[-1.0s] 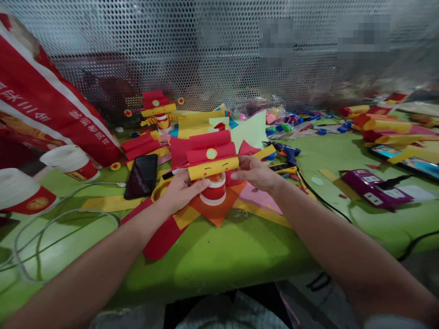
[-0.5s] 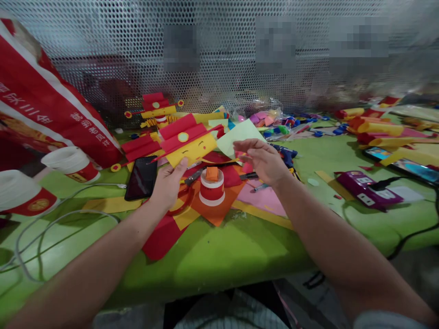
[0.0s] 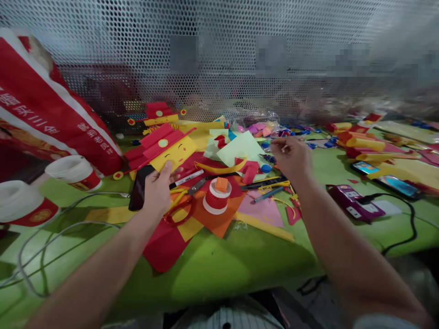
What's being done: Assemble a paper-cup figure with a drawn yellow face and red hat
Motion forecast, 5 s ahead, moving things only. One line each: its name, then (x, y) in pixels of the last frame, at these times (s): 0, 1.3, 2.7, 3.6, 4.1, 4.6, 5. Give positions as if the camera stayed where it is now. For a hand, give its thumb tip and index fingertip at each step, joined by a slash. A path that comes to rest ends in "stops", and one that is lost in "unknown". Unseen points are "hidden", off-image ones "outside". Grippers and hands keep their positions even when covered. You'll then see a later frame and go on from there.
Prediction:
yellow paper face with red hat: (165, 148) (157, 148) (190, 142) (202, 151) stops
red marker: hidden hidden (269, 141) (242, 167) stops
left hand: (173, 161)/(174, 165) (166, 162)/(167, 161) (197, 152)/(196, 179) (210, 166)/(206, 178) (211, 168)/(208, 179) unknown
right hand: (273, 145)/(270, 145) (187, 175)/(186, 175) (246, 143)/(245, 148) (221, 164)/(221, 164) stops

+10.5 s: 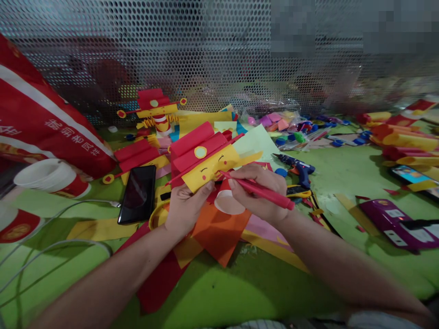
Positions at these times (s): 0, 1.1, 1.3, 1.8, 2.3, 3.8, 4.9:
yellow paper face with red hat: (203, 159) (191, 150) (194, 151) (198, 153) (200, 154) hidden (222, 180)
small red and white paper cup with orange tab: (228, 199) (228, 199) (228, 199) (228, 199) (228, 199) (230, 199) (223, 210)
red marker: (259, 190) (244, 203) (241, 205) (238, 209) (235, 208) hidden hidden
left hand: (216, 183)/(216, 187) (203, 175)/(203, 185) (205, 178)/(206, 188) (207, 181)/(209, 193) (208, 181)/(209, 193) unknown
right hand: (230, 181)/(231, 181) (221, 202)/(221, 202) (218, 204)/(218, 203) (212, 209)/(212, 210) (207, 209)/(208, 210) (229, 197)/(237, 173) (221, 223)/(225, 187)

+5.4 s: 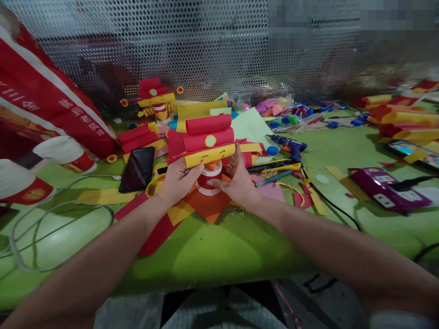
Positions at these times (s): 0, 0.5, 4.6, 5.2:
yellow paper face with red hat: (210, 143) (212, 144) (178, 145) (183, 156)
small red and white paper cup with orange tab: (209, 179) (209, 178) (229, 187) (225, 188)
blue hot glue gun: (292, 145) (292, 145) (249, 141) (243, 142)
left hand: (207, 166)/(212, 162) (208, 167)/(215, 163) (223, 195)/(214, 176) (240, 199)/(228, 177)
right hand: (204, 181)/(234, 136) (203, 182)/(232, 140) (253, 147)/(250, 155) (244, 162)/(250, 153)

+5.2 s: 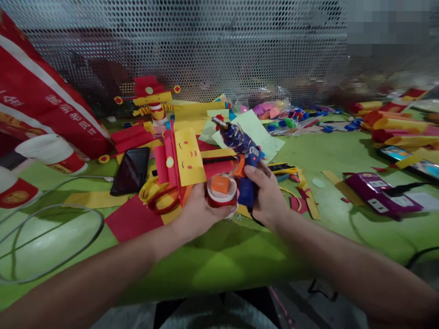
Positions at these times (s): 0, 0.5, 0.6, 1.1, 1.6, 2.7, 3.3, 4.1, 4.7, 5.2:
yellow paper face with red hat: (179, 159) (173, 142) (175, 143) (178, 143) (178, 143) (178, 144) (179, 144) (179, 143) (161, 133) (171, 126)
small red and white paper cup with orange tab: (222, 192) (203, 181) (203, 182) (203, 184) (203, 183) (203, 183) (203, 183) (203, 183) (200, 185) (200, 185)
blue hot glue gun: (241, 146) hidden hidden (204, 153) (210, 155) (215, 153) (211, 153) (236, 126) (290, 141) (273, 149)
left hand: (238, 204)/(226, 181) (210, 194)/(202, 171) (210, 195)/(203, 172) (209, 196)/(204, 174) (210, 195)/(206, 174) (209, 195)/(206, 175) (210, 196)/(207, 175) (209, 195)/(203, 174) (184, 167)/(190, 168) (175, 154)/(185, 148)
right hand: (243, 166)/(248, 157) (248, 161)/(254, 151) (247, 169)/(253, 157) (251, 170)/(257, 154) (248, 174)/(254, 155) (250, 170)/(258, 153) (248, 168)/(257, 153) (264, 136)/(281, 135) (283, 133)/(292, 142) (267, 139)/(276, 143)

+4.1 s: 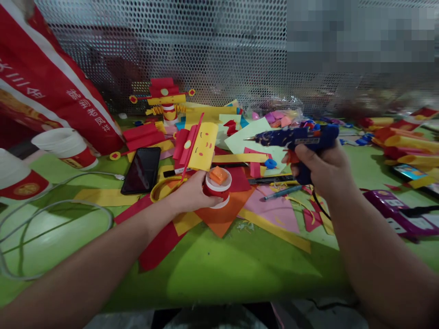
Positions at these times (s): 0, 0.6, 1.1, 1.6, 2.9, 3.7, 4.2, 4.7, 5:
yellow paper face with red hat: (195, 145) (184, 135) (195, 129) (218, 144) (221, 154) (223, 159) stops
small red and white paper cup with orange tab: (217, 187) (218, 190) (218, 190) (218, 191) (220, 195) stops
blue hot glue gun: (296, 138) (317, 153) (303, 160) stops
left hand: (223, 200)/(217, 178) (205, 171)/(208, 171) (197, 157)/(205, 152) (213, 170)/(222, 163) (214, 183)/(223, 175) (215, 191)/(223, 179) stops
right hand: (288, 146)/(304, 145) (299, 143)/(308, 153) (284, 147)/(292, 152) (215, 197)/(216, 170) (237, 185)/(243, 165) (227, 196)/(221, 178) (226, 197)/(219, 179) stops

